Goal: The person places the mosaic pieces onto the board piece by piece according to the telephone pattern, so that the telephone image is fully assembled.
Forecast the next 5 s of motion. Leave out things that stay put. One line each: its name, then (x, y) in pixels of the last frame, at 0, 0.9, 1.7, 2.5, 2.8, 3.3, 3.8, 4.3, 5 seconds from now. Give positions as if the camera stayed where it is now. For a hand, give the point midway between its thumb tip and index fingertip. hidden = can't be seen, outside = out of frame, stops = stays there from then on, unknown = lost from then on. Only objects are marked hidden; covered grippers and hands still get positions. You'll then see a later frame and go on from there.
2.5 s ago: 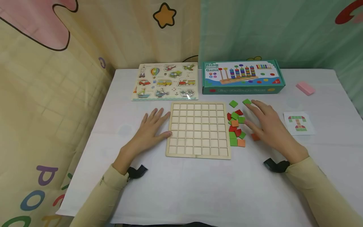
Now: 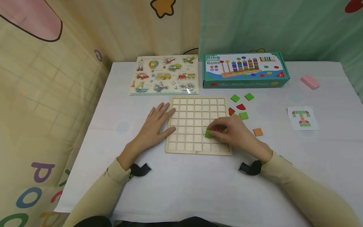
green square tile: (249, 96) (249, 96) (249, 97) (246, 102) (243, 103) (218, 121) (201, 136) (198, 138) (198, 138)
right hand: (209, 132) (206, 138) (249, 100) (250, 105) (247, 106) (222, 125) (204, 139) (199, 141) (226, 109)

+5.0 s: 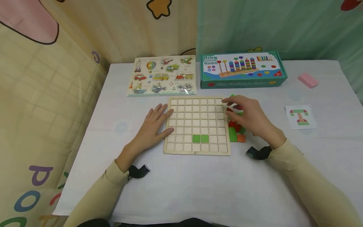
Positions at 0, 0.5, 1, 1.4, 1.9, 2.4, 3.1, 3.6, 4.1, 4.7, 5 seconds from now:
green square tile: (233, 98) (232, 100) (236, 106) (236, 107) (202, 126) (189, 138) stops
red quarter-circle tile: (229, 111) (229, 111) (229, 111) (229, 111) (229, 111) (229, 111) (229, 111) (228, 110) (228, 110) (201, 123) (188, 130)
right hand: (224, 109) (233, 105) (234, 106) (233, 107) (200, 125) (185, 136) (183, 141) (225, 109) (227, 111) (200, 120) (188, 127)

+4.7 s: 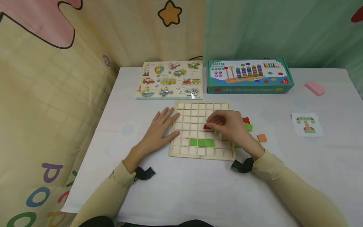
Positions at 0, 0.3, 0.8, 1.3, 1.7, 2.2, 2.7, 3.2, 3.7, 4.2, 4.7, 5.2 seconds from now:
red quarter-circle tile: (207, 127) (194, 134) stops
red quarter-circle tile: (246, 120) (246, 120) (246, 120) (245, 120) (245, 119) (246, 109) (217, 128) (210, 135) stops
orange square tile: (241, 124) (241, 124) (241, 124) (241, 124) (241, 124) (241, 124) (241, 124) (241, 124) (241, 124) (241, 125) (234, 120) (206, 130)
right hand: (206, 124) (194, 131) (190, 137) (229, 118) (244, 119) (242, 114) (218, 126) (211, 134) (213, 132) (237, 123) (231, 121) (203, 131)

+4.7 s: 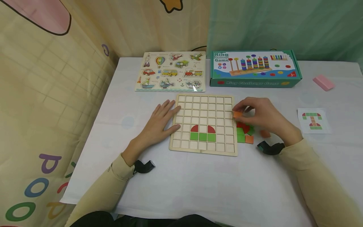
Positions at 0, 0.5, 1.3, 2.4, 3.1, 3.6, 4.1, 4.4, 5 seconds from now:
orange square tile: (238, 115) (208, 125) (203, 128) stops
green square tile: (252, 123) (252, 123) (252, 123) (252, 123) (252, 123) (247, 119) (250, 118) (240, 116) (215, 113)
right hand: (234, 116) (205, 126) (197, 129) (221, 122) (253, 121) (249, 121) (252, 120) (242, 119) (216, 114)

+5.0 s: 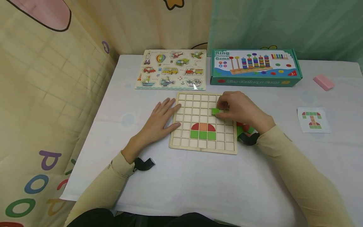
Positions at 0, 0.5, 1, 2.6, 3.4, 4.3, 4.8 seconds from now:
red quarter-circle tile: (246, 127) (246, 127) (246, 127) (244, 126) (241, 126) (239, 117) (226, 103)
right hand: (217, 113) (220, 113) (222, 114) (244, 127) (239, 128) (237, 116) (227, 100)

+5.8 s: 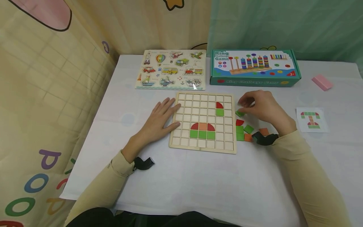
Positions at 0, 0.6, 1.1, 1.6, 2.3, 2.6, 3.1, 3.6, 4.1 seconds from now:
green square tile: (240, 113) (240, 110) (222, 103) (212, 104) stops
orange square tile: (264, 132) (264, 132) (264, 132) (264, 132) (264, 132) (264, 132) (264, 132) (258, 127) (220, 121)
right hand: (238, 107) (239, 111) (221, 104) (208, 106) (228, 110) (244, 116) (264, 131) (257, 129) (219, 123)

